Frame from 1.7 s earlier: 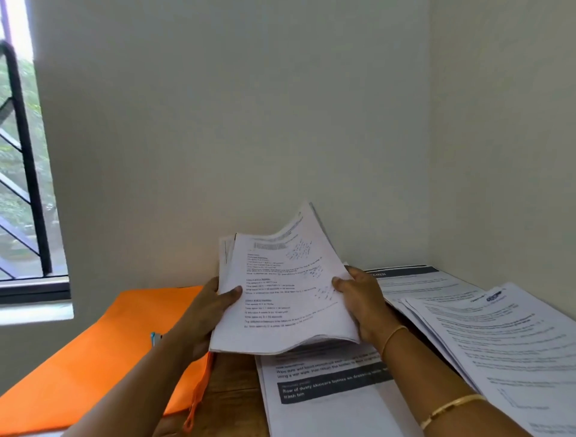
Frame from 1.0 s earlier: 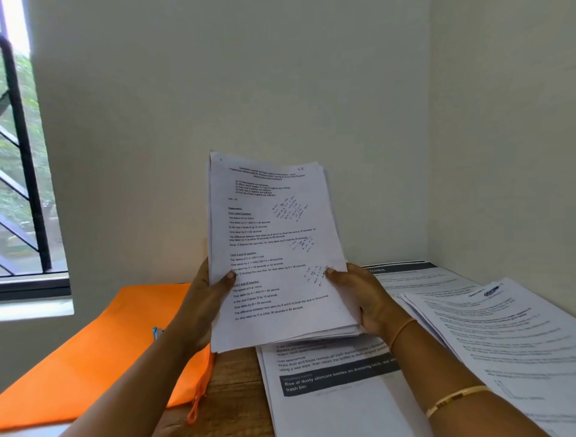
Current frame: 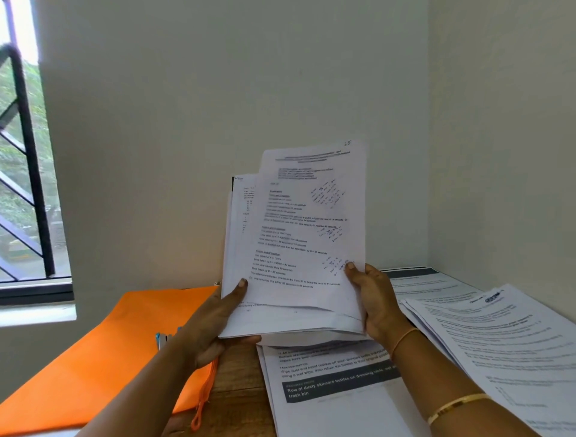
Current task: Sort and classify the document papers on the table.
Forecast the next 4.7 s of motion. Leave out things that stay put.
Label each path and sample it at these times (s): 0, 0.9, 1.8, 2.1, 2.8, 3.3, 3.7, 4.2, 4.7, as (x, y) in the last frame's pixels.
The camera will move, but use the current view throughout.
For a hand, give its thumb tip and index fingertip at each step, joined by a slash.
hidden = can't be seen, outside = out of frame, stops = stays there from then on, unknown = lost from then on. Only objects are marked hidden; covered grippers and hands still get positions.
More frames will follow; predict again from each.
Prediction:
stack of printed papers: (284, 266) (217, 245) (240, 248) (243, 247) (245, 247) (268, 251) (266, 254) (261, 258) (218, 247)
worksheet with three handwritten notes: (308, 227) (330, 270) (307, 289) (306, 304) (299, 324) stops
printed question sheet: (284, 315) (221, 245) (241, 249) (245, 248) (249, 248) (269, 253) (269, 253) (299, 238) (314, 280)
worksheet with diagonal handwriting: hidden hidden hidden hidden hidden hidden hidden (238, 241) (224, 245)
left hand: (249, 282)/(256, 278) (185, 269)/(187, 263) (204, 275)/(206, 269) (207, 276)/(210, 268) (210, 276)/(213, 268) (228, 280)/(233, 271) (231, 280)/(234, 269) (221, 279)/(227, 269) (189, 276)/(191, 268)
right hand: (345, 263)/(340, 263) (371, 294)/(360, 288) (340, 311)/(359, 275) (332, 296)/(352, 267) (338, 265)/(330, 281) (321, 285)/(328, 278) (326, 276)/(326, 281) (354, 269)/(350, 290) (370, 297)/(366, 303)

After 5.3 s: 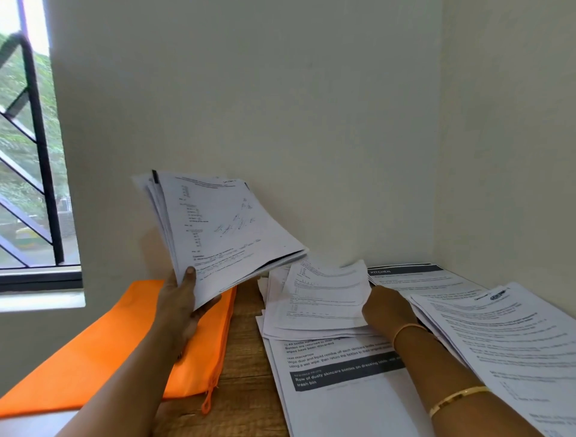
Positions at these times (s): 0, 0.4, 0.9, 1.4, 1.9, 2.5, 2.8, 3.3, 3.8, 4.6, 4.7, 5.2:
stack of printed papers: (220, 232) (254, 237) (255, 236) (272, 235) (273, 243) (229, 240) (200, 236) (236, 229) (282, 239) (288, 246) stops
printed question sheet: (326, 296) (322, 302) (309, 314) (309, 314) (309, 314) (309, 314) hidden hidden hidden hidden hidden hidden
worksheet with diagonal handwriting: (225, 231) (258, 235) (259, 234) (276, 233) (282, 229) (330, 265) (317, 294) (310, 329) stops
Dressing Table powder compact sheet: hidden hidden hidden hidden (283, 301) (233, 240) (207, 236) (241, 229) (286, 239) (290, 244) (291, 244) (297, 236)
left hand: (196, 265)/(193, 255) (216, 267)/(220, 258) (218, 268)/(222, 258) (232, 270)/(235, 257) (230, 269)/(233, 258) (200, 267)/(200, 258) (181, 266)/(176, 258) (206, 260)/(206, 250) (237, 269)/(243, 258) (238, 268)/(246, 260) stops
right hand: (375, 303)/(372, 311) (374, 310)/(373, 305) (362, 293)/(372, 276) (329, 274)/(329, 277) (341, 267)/(337, 284) (378, 289)/(372, 290) (373, 294)/(368, 291) (360, 274)/(365, 266) (334, 263)/(339, 264) (343, 267)/(342, 269) (345, 265)/(344, 271) (354, 258)/(352, 282)

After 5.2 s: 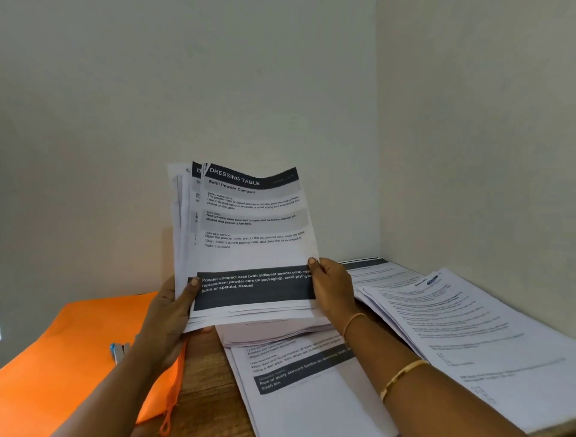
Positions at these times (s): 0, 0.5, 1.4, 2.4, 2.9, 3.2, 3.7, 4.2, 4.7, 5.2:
stack of printed papers: (248, 248) (250, 246) (247, 251) (231, 249) (224, 248) (226, 254) (241, 259) (227, 251) (238, 254) (242, 254)
Dressing Table powder compact sheet: (256, 240) (265, 244) (259, 246) (247, 245) (273, 251) (271, 252) (248, 234) (309, 235) (388, 272) (367, 285)
Dressing Table metal tools sheet: hidden hidden hidden hidden hidden hidden (254, 314) (232, 253) (244, 255) (249, 256)
Dressing Table mirror cleaning sheet: hidden hidden hidden hidden hidden hidden hidden (208, 172) (216, 177) (220, 179)
left hand: (198, 277)/(206, 267) (202, 277)/(210, 274) (202, 281)/(209, 274) (199, 279)/(200, 269) (196, 280)/(199, 269) (204, 280)/(206, 269) (210, 281)/(205, 266) (200, 287)/(196, 266) stops
right hand: (311, 257)/(311, 280) (326, 268)/(328, 276) (316, 251)/(316, 265) (314, 253)/(317, 273) (353, 248)/(346, 258) (349, 248)/(349, 258) (321, 235)/(320, 259) (392, 241)/(388, 248) (443, 270)/(446, 276) (418, 266)/(430, 256)

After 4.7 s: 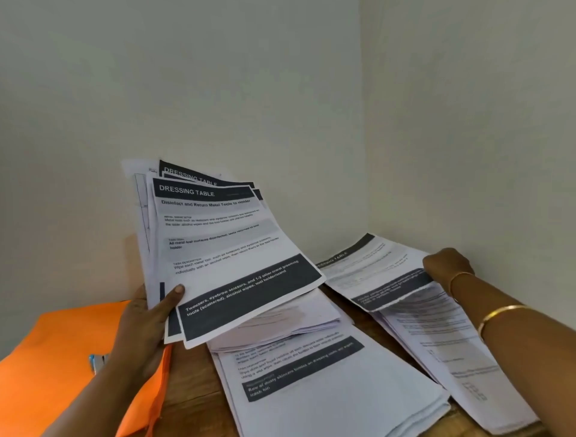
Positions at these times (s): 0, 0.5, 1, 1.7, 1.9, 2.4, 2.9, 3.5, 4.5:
stack of printed papers: (223, 257) (228, 256) (225, 255) (213, 251) (208, 252) (220, 253) (228, 251) (223, 248) (217, 243)
Dressing Table powder compact sheet: (376, 270) (355, 285) (355, 285) (355, 285) (355, 285) (355, 285) hidden hidden hidden
Dressing Table metal tools sheet: (229, 257) (235, 258) (231, 255) (226, 245) (261, 242) (372, 275) (362, 284) stops
Living Room wall decorations sheet: hidden hidden hidden (172, 259) (206, 254) (229, 257) (235, 254) (224, 251) (363, 252)
Dressing Table mirror cleaning sheet: (198, 177) (203, 179) (191, 172) (188, 167) (192, 171) (200, 179) (205, 179) (190, 173) (223, 241)
right hand: (432, 266)/(434, 272) (407, 263)/(418, 253) (288, 248)/(298, 254) (309, 247)/(313, 256) (354, 247)/(351, 252) (427, 279)/(428, 283) (404, 266)/(416, 243) (280, 250)/(289, 256) (407, 257)/(412, 261)

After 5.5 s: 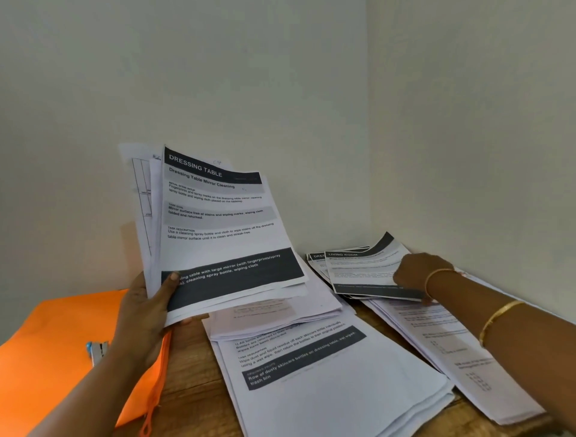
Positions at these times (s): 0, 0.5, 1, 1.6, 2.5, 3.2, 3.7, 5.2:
Dressing Table mirror cleaning sheet: (225, 227) (226, 226) (223, 224) (220, 225) (229, 219) (344, 231) (371, 268) (388, 265)
right hand: (397, 271)/(403, 275) (382, 255)/(391, 265) (284, 243)/(295, 254) (287, 247)/(296, 253) (297, 238)/(299, 251) (403, 244)/(400, 248) (424, 272)/(428, 274) (300, 241)/(308, 260)

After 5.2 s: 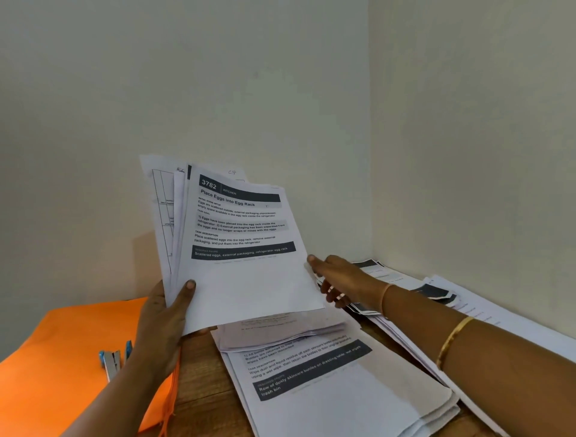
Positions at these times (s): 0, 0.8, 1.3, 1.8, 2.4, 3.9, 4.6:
3782 egg rack sheet: (247, 248) (243, 245) (290, 238) (376, 290) (370, 291) (382, 294) (382, 294)
3646 spray bottle sheet: hidden hidden (226, 250) (249, 251) (249, 254) (253, 246) (339, 242)
right hand: (308, 256)/(315, 274) (306, 260)/(310, 270) (350, 254)/(350, 269) (423, 286)/(431, 285) (399, 277)/(405, 282) (307, 269)/(310, 272) (391, 266)/(387, 267)

